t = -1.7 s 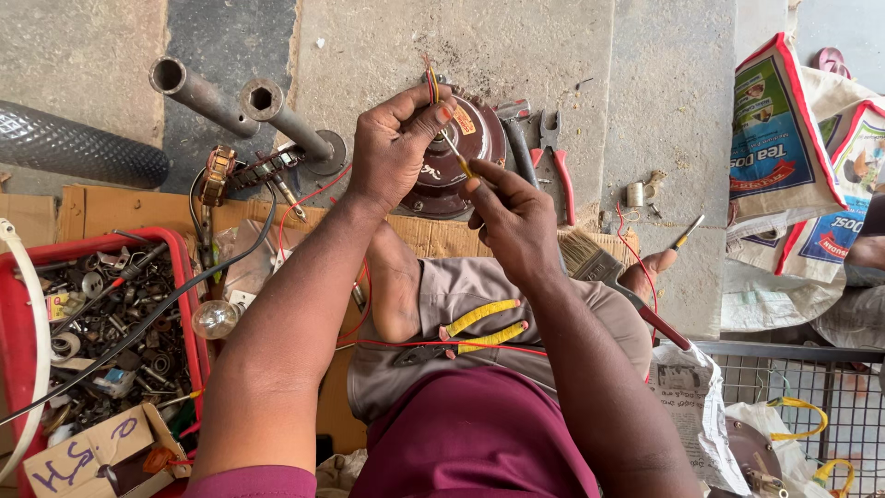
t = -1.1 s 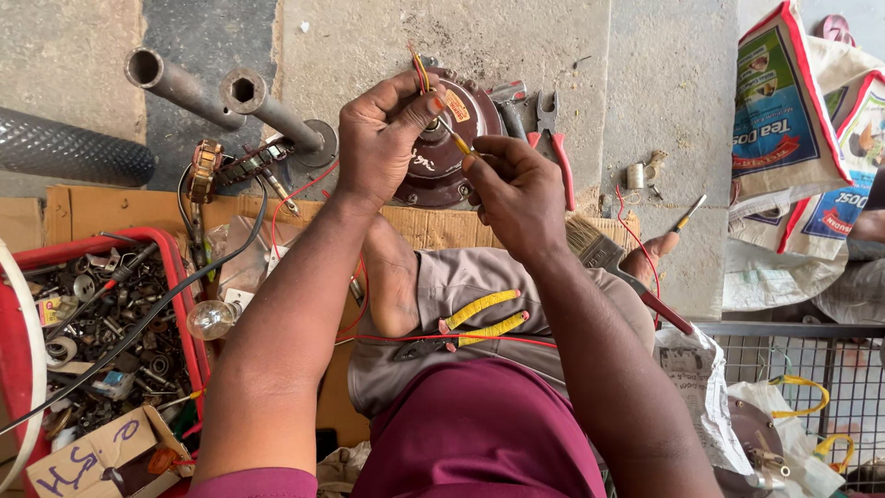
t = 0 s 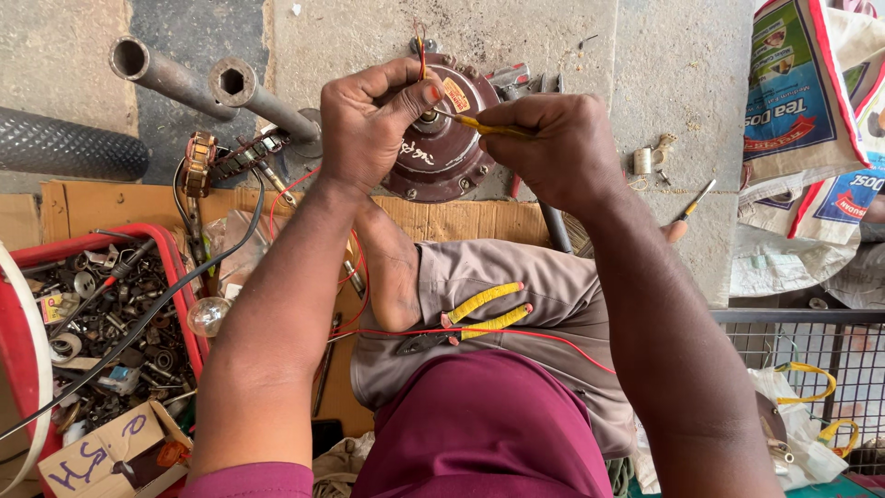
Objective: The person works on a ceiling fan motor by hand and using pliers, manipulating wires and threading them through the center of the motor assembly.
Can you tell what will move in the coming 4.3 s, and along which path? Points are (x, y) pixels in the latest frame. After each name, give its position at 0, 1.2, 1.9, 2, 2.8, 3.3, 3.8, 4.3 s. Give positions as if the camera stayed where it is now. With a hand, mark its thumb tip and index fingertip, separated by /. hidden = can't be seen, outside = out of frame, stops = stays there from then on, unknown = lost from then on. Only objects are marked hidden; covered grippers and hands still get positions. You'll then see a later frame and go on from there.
small yellow-handled screwdriver: (478, 126) (465, 147) (481, 141) (477, 145) (457, 152) (454, 150) (428, 132) (423, 144)
bundle of thin coloured motor lead wires: (422, 58) (426, 58) (436, 60) (444, 60) (434, 53) (433, 57) (402, 53) (383, 61)
left hand: (437, 88)/(435, 76) (454, 86)/(433, 74) (449, 85)/(439, 68) (449, 89)/(441, 68) (455, 75)/(446, 57) (470, 79)/(444, 72) (431, 81)/(429, 59) (424, 79)/(407, 60)
right hand: (489, 144)/(486, 119) (483, 152)/(465, 143) (486, 153)/(477, 129) (474, 167)/(471, 136) (469, 172)/(460, 149) (468, 147)/(444, 145) (429, 144)/(414, 150) (415, 149)/(404, 152)

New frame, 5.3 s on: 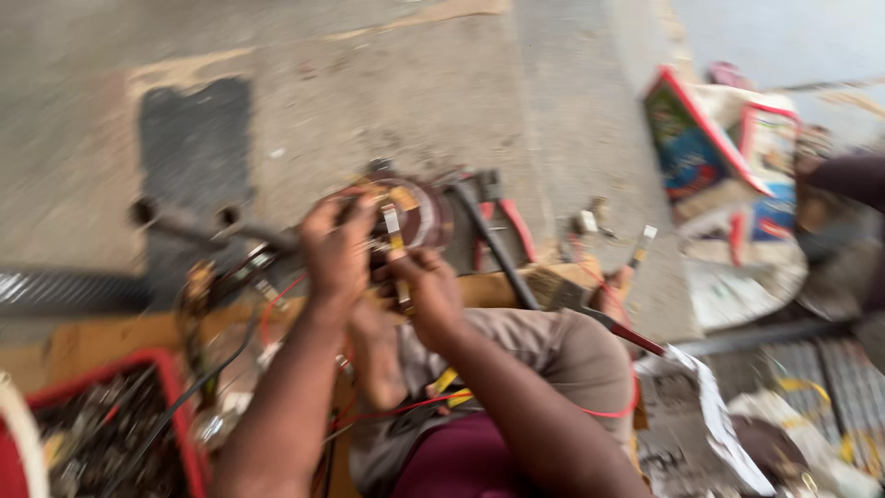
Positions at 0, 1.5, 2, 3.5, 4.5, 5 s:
small yellow-handled screwdriver: (398, 250) (403, 211) (409, 212) (419, 206) (440, 279) (441, 280)
bundle of thin coloured motor lead wires: (357, 194) (375, 193) (376, 192) (379, 196) (377, 185) (377, 185)
left hand: (363, 201)/(366, 195) (384, 211)/(383, 198) (384, 209)/(384, 202) (376, 211)/(370, 199) (330, 246)/(350, 313) (334, 246)/(355, 312)
right hand: (393, 260)/(388, 261) (397, 213)/(411, 218) (397, 215)/(407, 220) (396, 213)/(407, 220) (410, 270)/(399, 276) (409, 282)/(398, 270)

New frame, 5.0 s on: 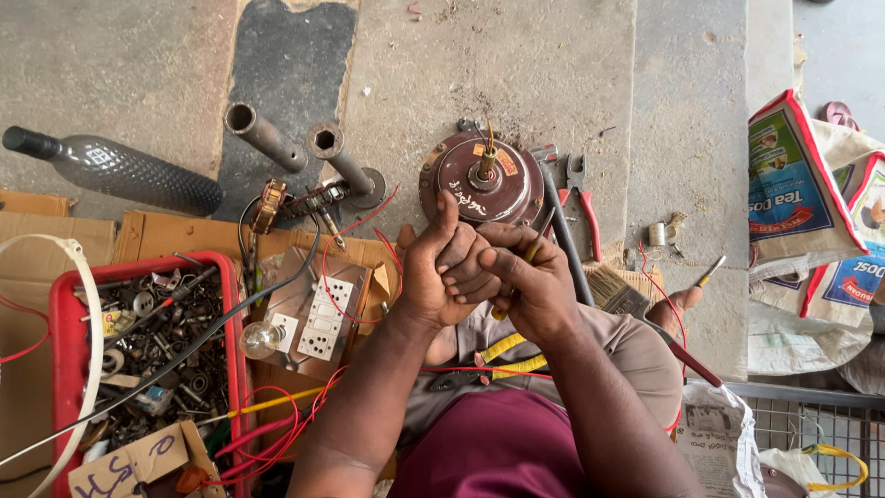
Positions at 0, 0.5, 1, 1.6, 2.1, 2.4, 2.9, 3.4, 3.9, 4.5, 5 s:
small yellow-handled screwdriver: (527, 257) (529, 255) (536, 257) (544, 254) (569, 214) (540, 159) (542, 163) (543, 159) (547, 151) (541, 160) (537, 161)
left hand: (432, 193)/(434, 266) (436, 193)/(436, 264) (441, 193)/(440, 265) (453, 193)/(447, 264) (459, 177)/(461, 231) (450, 142)/(457, 150) (464, 134)/(463, 125) (482, 161)/(479, 149) (470, 131)/(470, 120) (482, 152)/(491, 143) (485, 155)/(492, 152)
right hand: (495, 250)/(483, 235) (495, 255)/(483, 234) (506, 260)/(487, 233) (516, 263)/(492, 235) (524, 202)/(517, 203) (500, 147)/(501, 136) (494, 156)/(497, 152) (501, 146)/(496, 134) (501, 150)/(498, 144) (501, 161)/(499, 146) (502, 161)/(505, 149)

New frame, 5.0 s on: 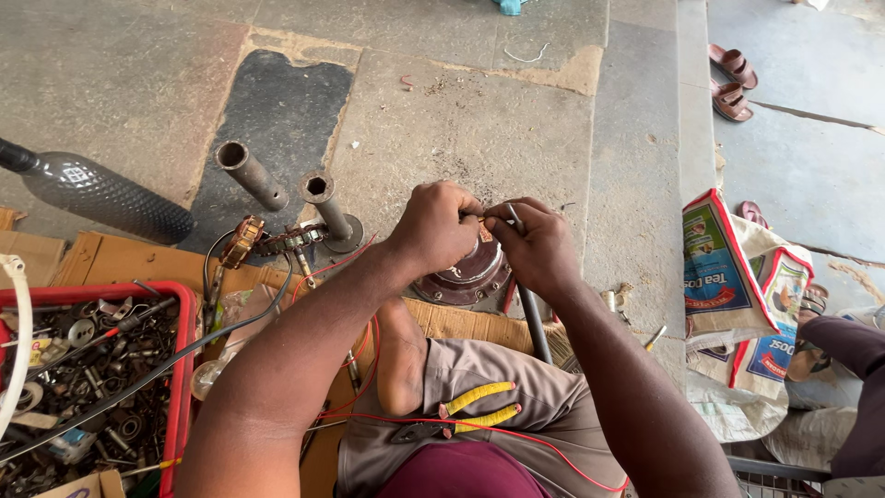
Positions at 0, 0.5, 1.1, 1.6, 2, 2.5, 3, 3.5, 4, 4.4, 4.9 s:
small yellow-handled screwdriver: (520, 227) (506, 230) (496, 286) (504, 246) (498, 258) (493, 272) (487, 285) (517, 257) (510, 272) (515, 251) (511, 250)
bundle of thin coloured motor lead wires: (478, 214) (483, 219) (472, 231) (474, 211) (473, 211) (471, 209) (477, 215) (484, 229) (476, 227) stops
left hand: (475, 217)/(481, 215) (483, 231)/(478, 228) (462, 226)/(469, 220) (461, 225)/(476, 217) (462, 230)/(479, 217) (468, 225)/(476, 217) (466, 227)/(479, 218) (468, 230)/(482, 221) (461, 227)/(476, 218) stops
right hand: (489, 223)/(492, 213) (486, 235)/(494, 234) (481, 232)/(473, 238) (484, 235)/(488, 217) (493, 225)/(489, 227) (493, 236)/(494, 220) (493, 226)/(485, 235) (488, 237)/(493, 225) (485, 244)/(486, 240) (487, 233)/(486, 233) (477, 239)/(486, 225)

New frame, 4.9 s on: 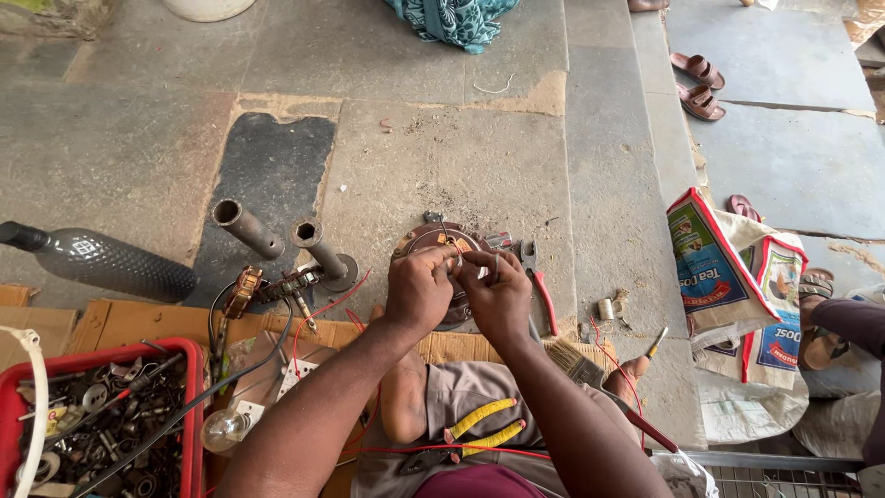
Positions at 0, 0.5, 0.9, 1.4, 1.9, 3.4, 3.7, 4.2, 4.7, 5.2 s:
small yellow-handled screwdriver: (494, 277) (486, 294) (501, 272) (479, 293) (489, 269) (473, 268) (478, 268) (471, 262) (480, 258) (472, 257)
left hand: (442, 259)/(455, 248) (440, 259)/(451, 248) (452, 261)/(452, 248) (452, 251)/(455, 243) (455, 245)/(454, 247) (457, 237)/(448, 239) (459, 235)/(447, 241) (457, 239)/(442, 252) (456, 236)/(448, 240) (450, 242)/(448, 238)
right hand: (460, 270)/(467, 256) (459, 269)/(457, 273) (469, 260)/(467, 258) (472, 247)/(469, 261) (469, 240)/(465, 250) (448, 269)/(453, 249) (455, 268)/(458, 262) (451, 262)/(455, 266) stops

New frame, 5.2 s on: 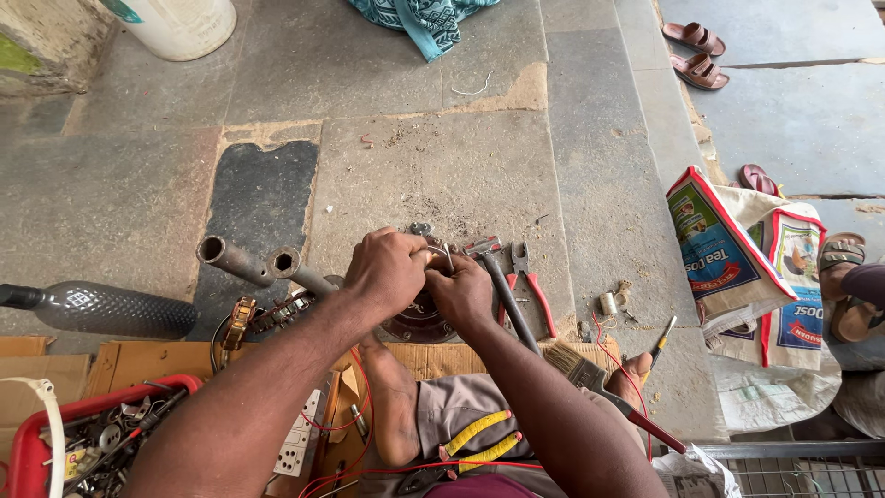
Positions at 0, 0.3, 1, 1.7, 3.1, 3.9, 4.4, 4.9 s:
left hand: (422, 253)/(422, 249) (417, 254)/(412, 269) (420, 262)/(416, 262) (417, 253)/(409, 253) (400, 251)/(407, 256) (412, 251)/(419, 253) (416, 259)/(425, 249) (416, 258)/(416, 246)

